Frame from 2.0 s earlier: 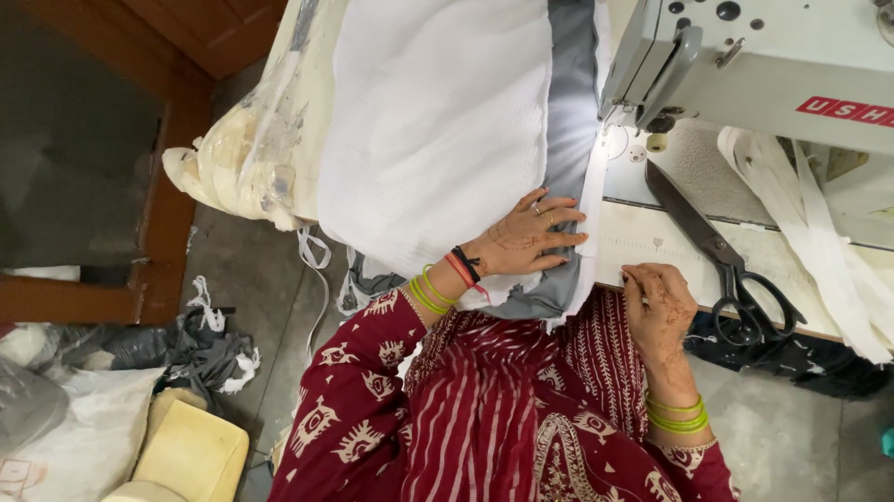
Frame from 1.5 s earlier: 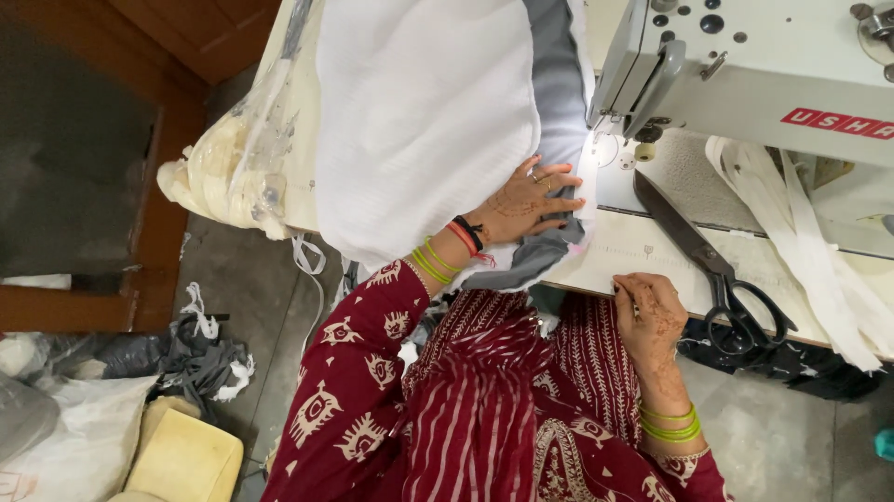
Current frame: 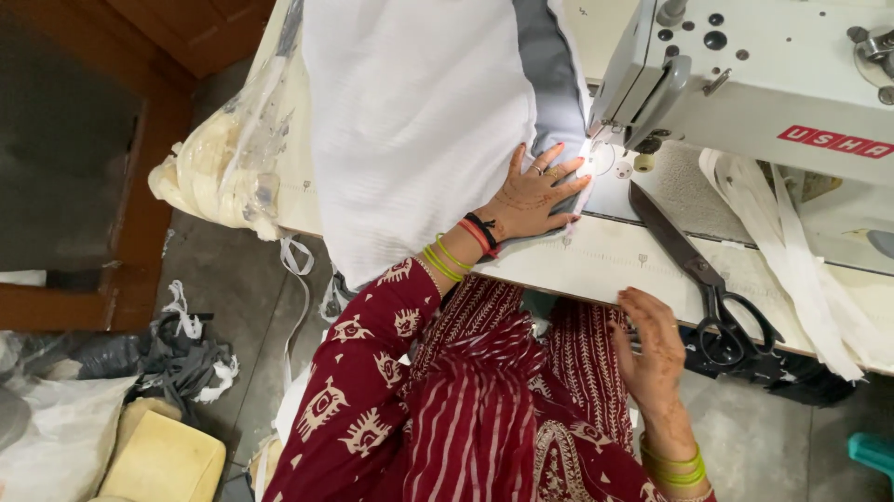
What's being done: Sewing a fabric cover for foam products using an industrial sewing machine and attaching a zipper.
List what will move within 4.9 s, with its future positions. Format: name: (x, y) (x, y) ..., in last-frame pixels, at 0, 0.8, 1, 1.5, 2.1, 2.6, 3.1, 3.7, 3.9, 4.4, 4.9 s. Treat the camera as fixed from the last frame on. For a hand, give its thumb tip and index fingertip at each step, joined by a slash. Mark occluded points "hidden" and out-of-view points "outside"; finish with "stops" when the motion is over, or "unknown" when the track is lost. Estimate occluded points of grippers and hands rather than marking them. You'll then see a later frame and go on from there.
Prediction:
white and grey fabric cover: (440, 86) (423, 75) (415, 83) (419, 87) (413, 91) (432, 150) (439, 156) (443, 163) (445, 168) (455, 200) (458, 208)
large black scissors: (705, 279) (702, 271) (687, 266) (610, 259) (628, 262) (711, 251) stops
left hand: (574, 221)/(586, 178) (559, 162)/(575, 140) (557, 183)/(570, 152) (560, 190)/(570, 157) (554, 212)/(561, 187) (526, 291)/(535, 279) (539, 307)/(534, 292) (535, 291)/(552, 284) (534, 306)/(551, 295) (550, 332)/(553, 328) (552, 328)/(551, 330)
right hand: (610, 326)/(617, 298) (711, 328)/(728, 306) (693, 333)/(705, 318) (653, 287)/(616, 303) (650, 306)/(637, 320) (660, 301)/(661, 282) (550, 303)/(549, 295) (549, 325)/(549, 317) (554, 335)/(555, 330) (588, 343)/(581, 342) (574, 349)/(577, 341)

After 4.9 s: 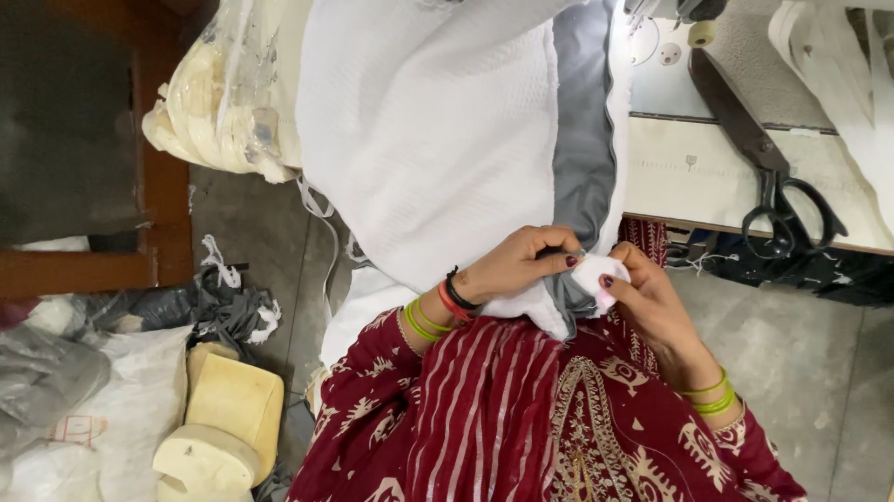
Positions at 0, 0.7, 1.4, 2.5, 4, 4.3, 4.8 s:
small metal zipper slider: hidden hidden hidden (675, 238) (599, 286) (600, 285) (640, 275)
left hand: (574, 264)/(574, 266) (582, 276)/(576, 268) (583, 277)/(582, 268) (589, 292)/(588, 281) (589, 281)/(589, 276) (588, 280)/(590, 274) (583, 287)/(580, 275)
right hand: (600, 283)/(603, 274) (873, 64)/(863, 49) outside (686, 231)/(679, 220) (605, 292)/(601, 284) (606, 291)/(601, 281) (644, 281)/(625, 256)

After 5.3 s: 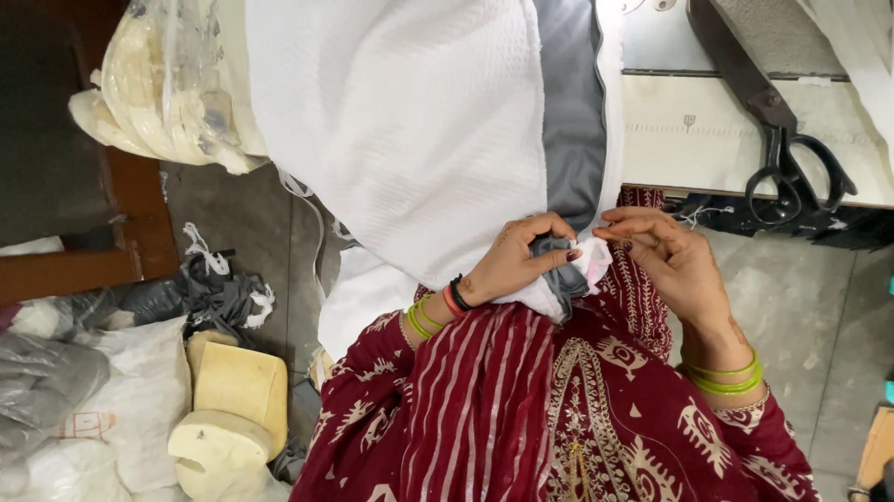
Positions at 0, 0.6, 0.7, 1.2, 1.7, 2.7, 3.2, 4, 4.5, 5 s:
small metal zipper slider: (620, 241) (624, 239) (623, 235) (614, 235) (593, 248) (584, 247) (577, 244) (567, 240) (569, 242) (570, 247)
left hand: (575, 255)/(571, 243) (576, 254)/(571, 244) (575, 254)/(571, 244) (580, 252)/(574, 242) (570, 261)/(584, 250) (574, 257)/(578, 249) (570, 247)/(573, 241) (557, 241)/(565, 225) (556, 241)/(568, 228) (560, 245)/(573, 234)
right hand: (633, 245)/(613, 233) (632, 236)/(621, 229) (631, 237)/(619, 225) (623, 235)/(619, 223) (608, 250)/(599, 236) (595, 250)/(587, 237) (598, 254)/(586, 238) (583, 254)/(579, 240) (593, 253)/(586, 242) (589, 252)/(592, 228)

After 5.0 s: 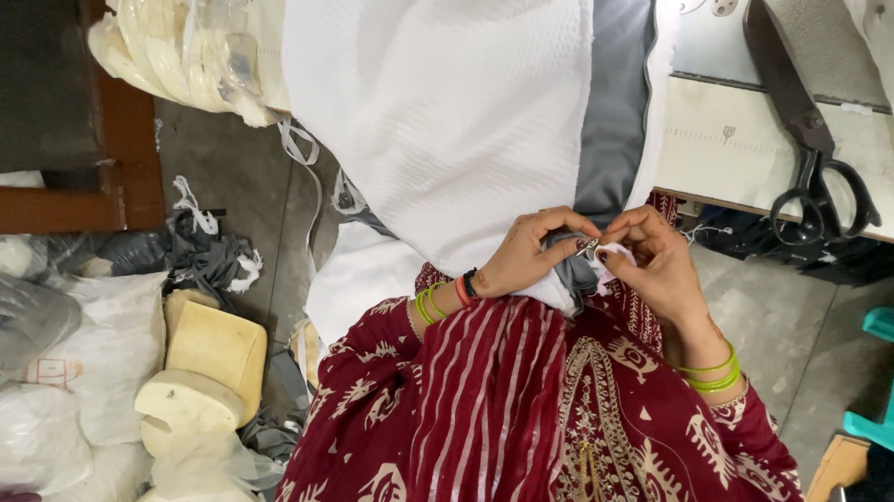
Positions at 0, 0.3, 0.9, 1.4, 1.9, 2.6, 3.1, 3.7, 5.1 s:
right hand: (606, 254)/(613, 230) (604, 259)/(614, 230) (605, 261)/(615, 232) (603, 260)/(616, 239) (600, 260)/(617, 242) (602, 266)/(613, 244) (606, 255)/(619, 240) (602, 260)/(616, 244) (598, 258)/(612, 250)

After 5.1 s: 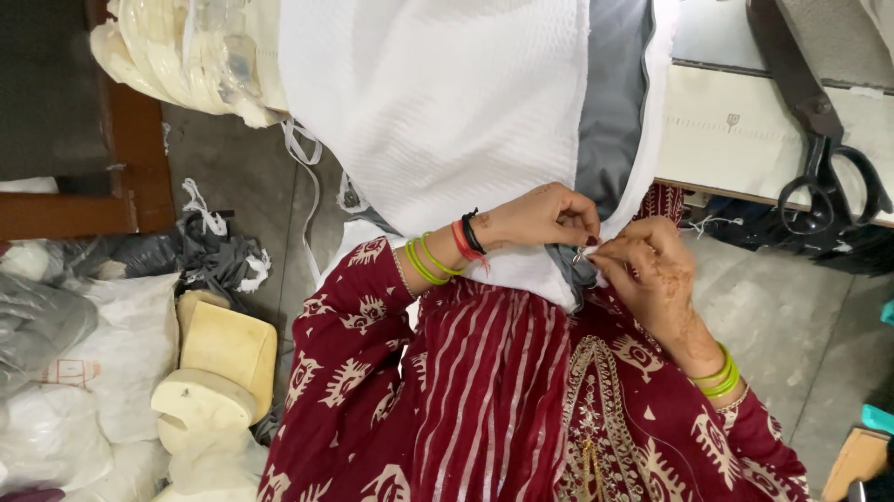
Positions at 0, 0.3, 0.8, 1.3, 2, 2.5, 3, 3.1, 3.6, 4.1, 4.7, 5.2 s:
left hand: (588, 244)/(590, 241) (591, 236)/(597, 233) (597, 224)/(595, 222) (601, 220)/(593, 212) (589, 222)/(585, 218) (586, 235)/(585, 233) (581, 238)/(581, 239) (581, 240)/(581, 241) (582, 243)/(581, 244) (580, 241)/(583, 241) (590, 242)/(588, 237) (589, 230)/(586, 229)
right hand: (596, 255)/(609, 247) (592, 262)/(582, 249) (603, 254)/(598, 239) (599, 256)/(611, 239) (598, 245)/(605, 221) (595, 249)/(605, 229) (595, 250)/(609, 239) (595, 250)/(612, 244) (594, 248)/(623, 252) (598, 246)/(627, 250) (595, 249)/(617, 239) (590, 250)/(583, 235)

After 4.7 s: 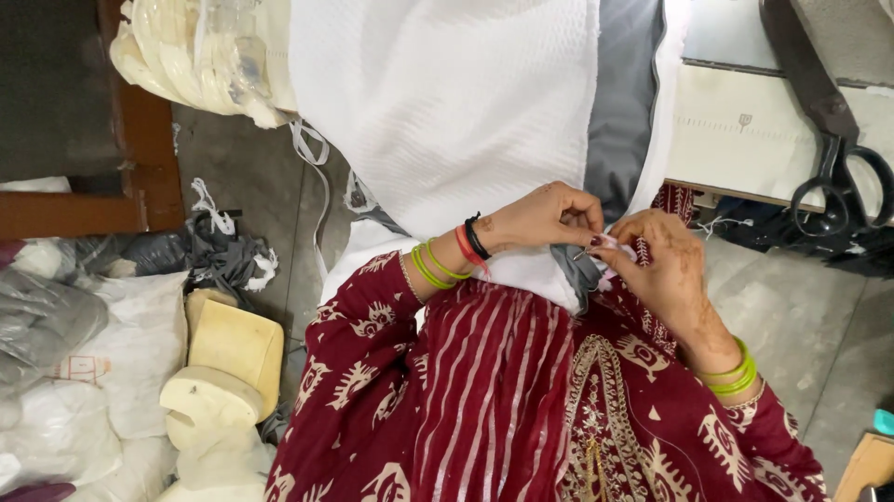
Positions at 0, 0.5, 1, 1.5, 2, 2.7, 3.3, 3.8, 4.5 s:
small metal zipper slider: (581, 255) (585, 239) (590, 238) (593, 236) (588, 244) (586, 250) (585, 252) (581, 251) (581, 258)
left hand: (596, 244)/(595, 239) (596, 232)/(593, 231) (598, 225)/(593, 223) (598, 228)/(591, 222) (585, 235)/(586, 233) (586, 239)/(587, 241) (584, 240)/(584, 237) (576, 244)/(583, 243) (576, 249)/(582, 248)
right hand: (601, 251)/(624, 241) (596, 252)/(590, 237) (601, 250)/(599, 240) (604, 248)/(618, 226) (601, 248)/(611, 222) (601, 253)/(616, 239) (599, 249)/(621, 244) (597, 253)/(613, 239) (596, 263)/(612, 253)

